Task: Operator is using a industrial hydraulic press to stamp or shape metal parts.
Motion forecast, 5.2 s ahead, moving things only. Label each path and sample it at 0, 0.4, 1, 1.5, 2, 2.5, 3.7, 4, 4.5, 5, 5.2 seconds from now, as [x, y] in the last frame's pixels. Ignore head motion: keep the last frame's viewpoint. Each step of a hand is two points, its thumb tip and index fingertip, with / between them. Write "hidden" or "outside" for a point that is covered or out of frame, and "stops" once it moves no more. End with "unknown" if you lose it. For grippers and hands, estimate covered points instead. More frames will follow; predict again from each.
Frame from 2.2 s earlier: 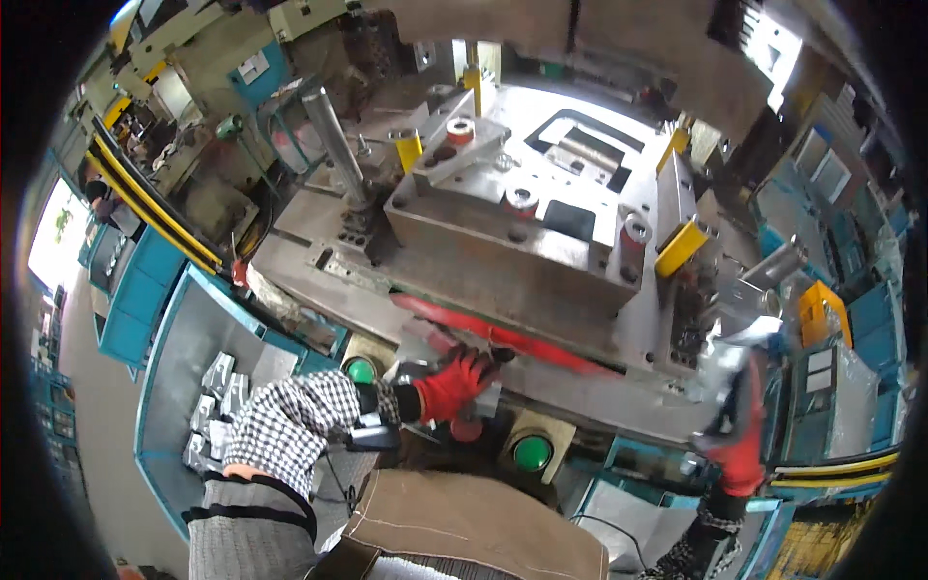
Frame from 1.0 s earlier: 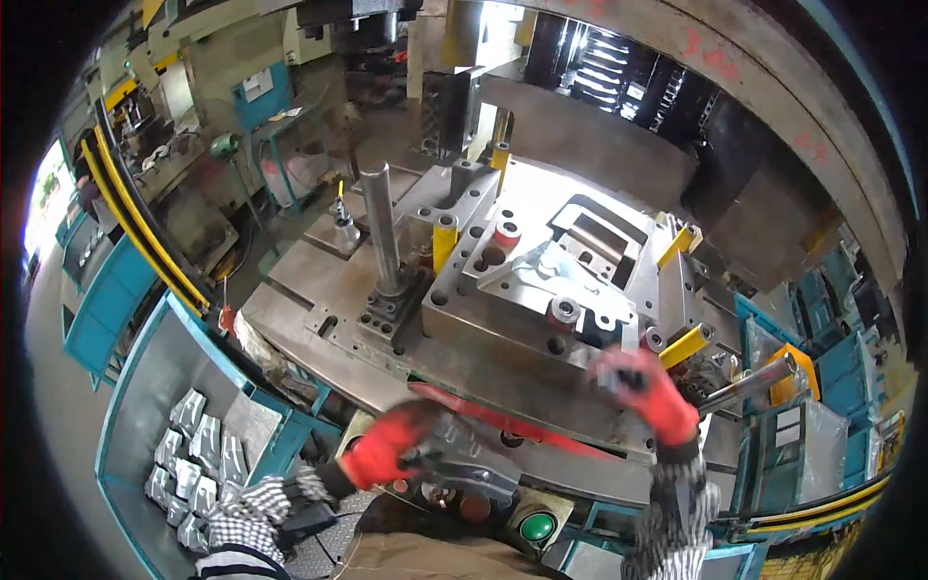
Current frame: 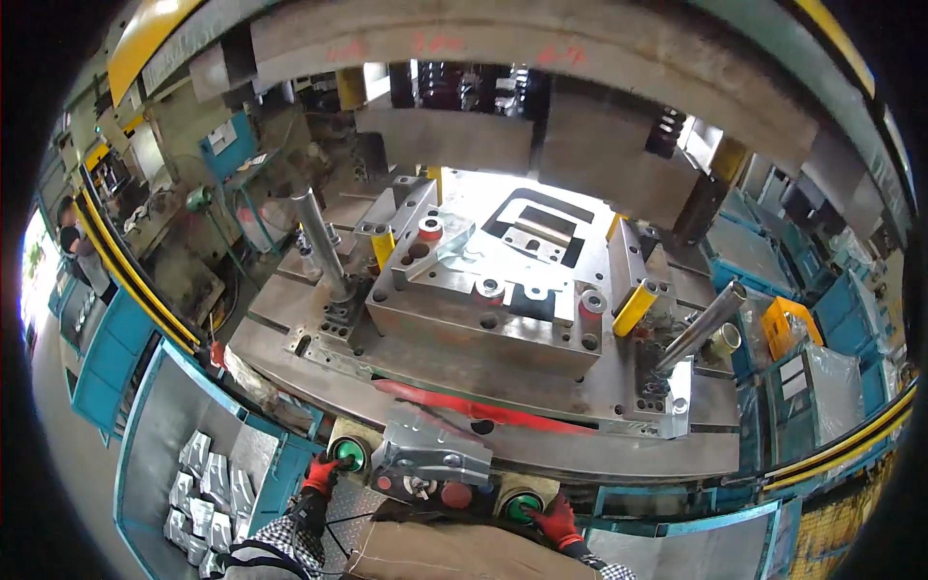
stamped silver metal bracket: [486, 261] [486, 261] [486, 261] [486, 261] [539, 269] [455, 462] [423, 427] [439, 427] [437, 434] [433, 440] [426, 442]
stamped silver metal bracket: [676, 399] [676, 399] [676, 399] [676, 399] [676, 399] [678, 377] [577, 304] [516, 249] [491, 263] [499, 260] [499, 260]
left hand: [338, 450]/[335, 446] [342, 454]/[337, 447] [336, 459]/[338, 452] [514, 297]/[548, 246] [518, 282]/[554, 232] [419, 499]/[464, 423] [452, 469]/[489, 439] [456, 464]/[490, 432] [452, 471]/[484, 436] [392, 442]/[395, 395] [329, 446]/[319, 428]
right hand: [521, 510]/[550, 491] [518, 509]/[549, 489] [521, 509]/[545, 485] [540, 511]/[564, 493] [668, 445]/[698, 432] [657, 401]/[689, 379] [580, 365]/[603, 277] [548, 282]/[542, 223] [516, 272]/[518, 242] [562, 493]/[547, 469] [557, 522]/[563, 500]

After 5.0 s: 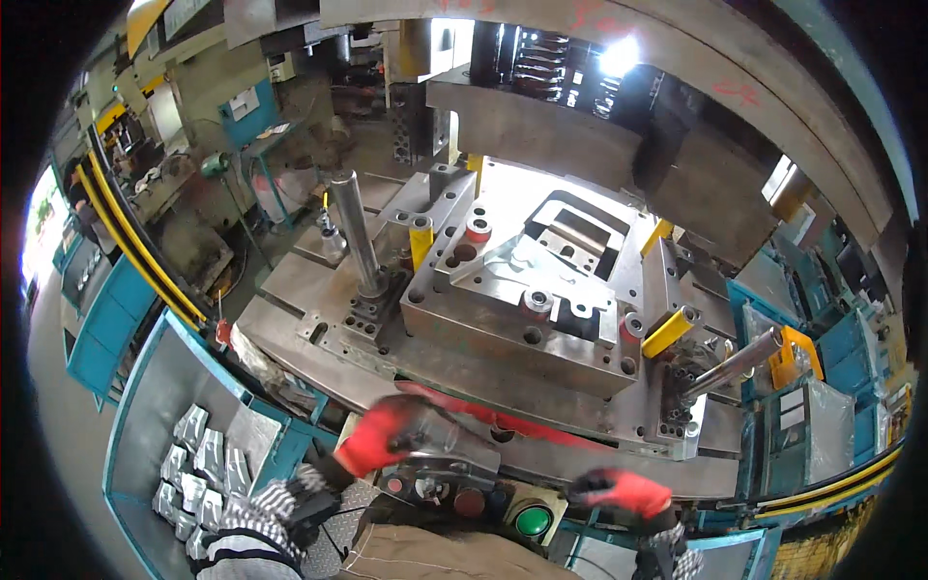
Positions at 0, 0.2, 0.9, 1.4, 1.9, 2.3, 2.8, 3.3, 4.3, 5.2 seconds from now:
stamped silver metal bracket: [539, 275] [539, 275] [539, 275] [539, 275] [539, 275] [539, 275] [574, 290] [547, 373] [461, 447] [465, 454]
stamped silver metal bracket: [687, 425] [687, 425] [687, 425] [687, 425] [687, 425] [687, 425] [688, 419] [693, 421] [699, 419] [571, 287]
left hand: [409, 448]/[418, 402] [337, 443]/[327, 423] [342, 442]/[334, 432] [353, 444]/[341, 436] [346, 443]/[342, 439] [510, 324]/[531, 288] [550, 297]/[567, 279] [513, 405]/[599, 331] [440, 462]/[477, 436] [454, 457]/[476, 424]
right hand: [580, 511]/[567, 486] [562, 533]/[568, 510] [534, 517]/[556, 496] [540, 513]/[564, 490] [562, 516]/[567, 499] [687, 459]/[705, 449] [658, 454]/[697, 430] [663, 459]/[700, 432] [688, 446]/[702, 424] [622, 365]/[637, 295]

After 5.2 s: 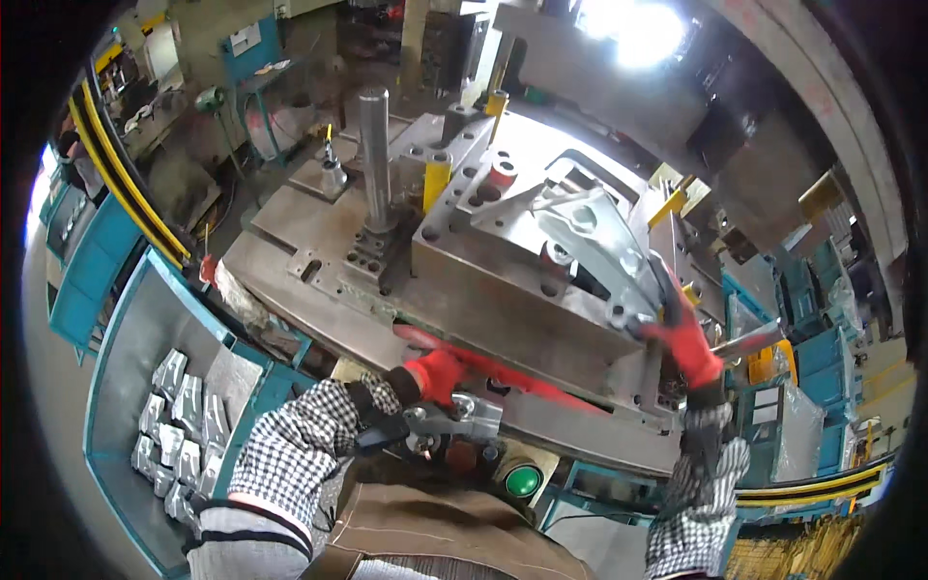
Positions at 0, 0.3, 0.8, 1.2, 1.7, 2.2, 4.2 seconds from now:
stamped silver metal bracket: [461, 409] [466, 412] [457, 417] [456, 412] [455, 407] [448, 391] [436, 396]
stamped silver metal bracket: [597, 246] [576, 231] [548, 225] stops
left hand: [450, 412]/[474, 377] [455, 412]/[477, 381] [449, 416]/[475, 376] [435, 416]/[468, 381] [431, 412]/[453, 360] [419, 394]/[398, 340] [338, 407]/[326, 379]
right hand: [638, 333]/[660, 266] [647, 278]/[644, 241] [593, 256]/[588, 220] [573, 263]/[583, 231] [479, 454]/[504, 412] [475, 421]/[494, 393] [512, 484]/[536, 460]

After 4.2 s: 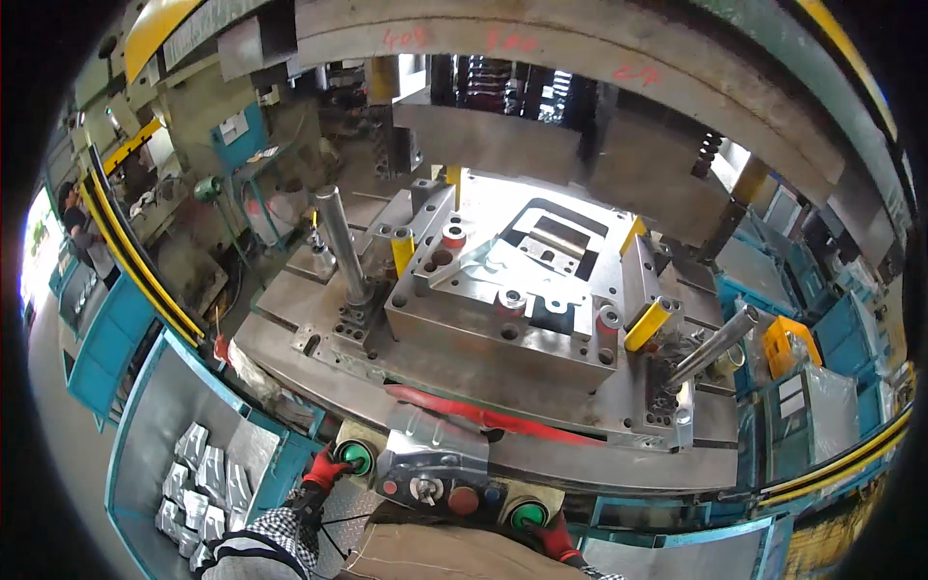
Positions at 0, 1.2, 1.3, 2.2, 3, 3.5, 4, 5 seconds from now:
stamped silver metal bracket: [515, 275] [515, 275] [515, 275] [560, 272] [430, 430] [429, 433] [446, 437] [433, 444]
stamped silver metal bracket: [682, 413] [682, 413] [682, 413] [681, 397] [691, 473] [575, 314] [513, 271] [519, 277]
left hand: [349, 464]/[337, 440] [315, 415]/[320, 412] [337, 372]/[344, 361] [541, 295]/[581, 243] [447, 470]/[485, 430] [468, 465]/[483, 439] [436, 470]/[458, 424] [334, 460]/[333, 449]
right hand: [523, 523]/[547, 498] [599, 495]/[605, 495] [659, 463]/[661, 460] [657, 417]/[694, 390] [672, 503]/[689, 472] [586, 370]/[604, 284] [544, 292]/[532, 245] [539, 530]/[550, 503]

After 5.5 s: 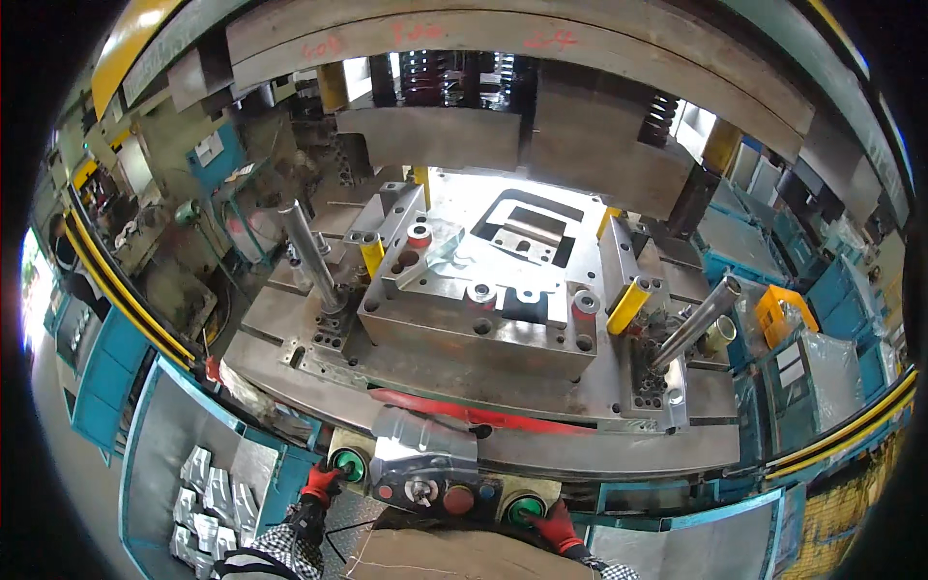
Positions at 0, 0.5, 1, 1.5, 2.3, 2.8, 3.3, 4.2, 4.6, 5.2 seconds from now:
stamped silver metal bracket: [478, 262] [478, 262] [478, 262] [478, 262] [469, 322] [429, 449] [416, 442] [447, 446] [447, 450] [428, 443]
stamped silver metal bracket: [676, 394] [676, 394] [676, 394] [677, 382] [681, 375] [688, 371] [647, 425] [480, 264] [479, 262] [486, 267]
left hand: [337, 464]/[335, 454] [340, 460]/[336, 451] [323, 457]/[323, 452] [495, 294]/[529, 243] [452, 394]/[502, 270] [442, 479]/[472, 430] [455, 474]/[475, 440] [427, 464]/[445, 426] [431, 459]/[448, 422] [354, 439]/[338, 405]
right hand: [520, 515]/[544, 491] [520, 515]/[549, 494] [549, 511]/[553, 495] [657, 415]/[692, 387] [670, 400]/[685, 386] [681, 395]/[709, 372] [623, 472]/[670, 399] [517, 282]/[507, 246] [504, 259]/[511, 234] [576, 510]/[576, 500]

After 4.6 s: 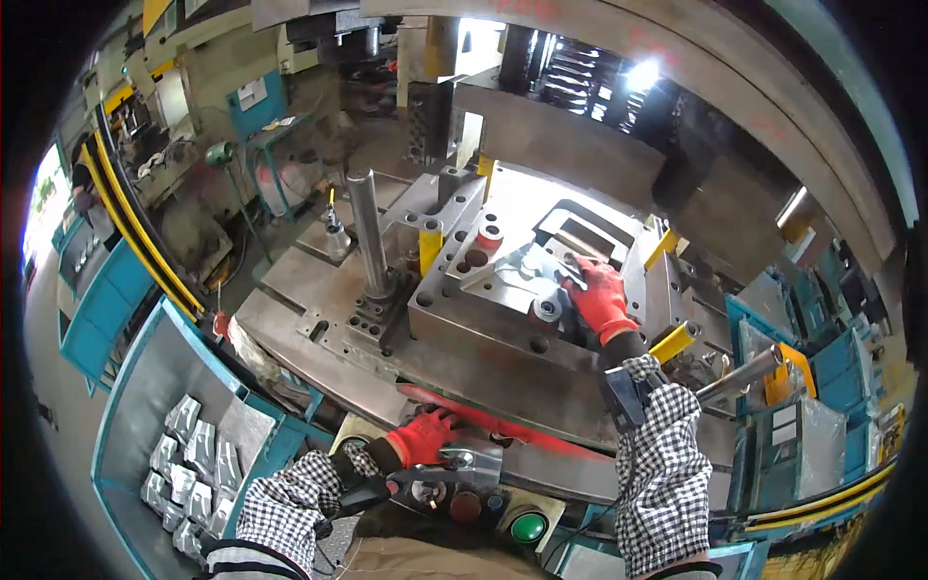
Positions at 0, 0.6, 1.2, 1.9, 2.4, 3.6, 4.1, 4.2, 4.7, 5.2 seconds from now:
stamped silver metal bracket: [536, 275] [553, 287] [553, 287] [553, 287] [553, 287] [586, 294] [507, 438] [470, 466] [452, 451] [436, 442]
stamped silver metal bracket: hidden [692, 435] [692, 435] [692, 435] [692, 435] [691, 421] [694, 420] [694, 422] [746, 455] [650, 370]
left hand: [443, 463]/[467, 429] [365, 431]/[355, 393] [343, 449]/[339, 432] [341, 451]/[337, 434] [340, 450]/[339, 440] [560, 310]/[589, 281] [463, 482]/[519, 394] [440, 504]/[479, 433] [445, 482]/[480, 440] [453, 469]/[482, 445]
right hand: [560, 278]/[570, 253] [573, 531]/[572, 521] [521, 528]/[540, 502] [519, 528]/[531, 503] [538, 525]/[543, 504] [663, 446]/[699, 416] [671, 445]/[708, 416] [675, 447]/[709, 423] [716, 488]/[738, 464] [628, 409]/[675, 341]

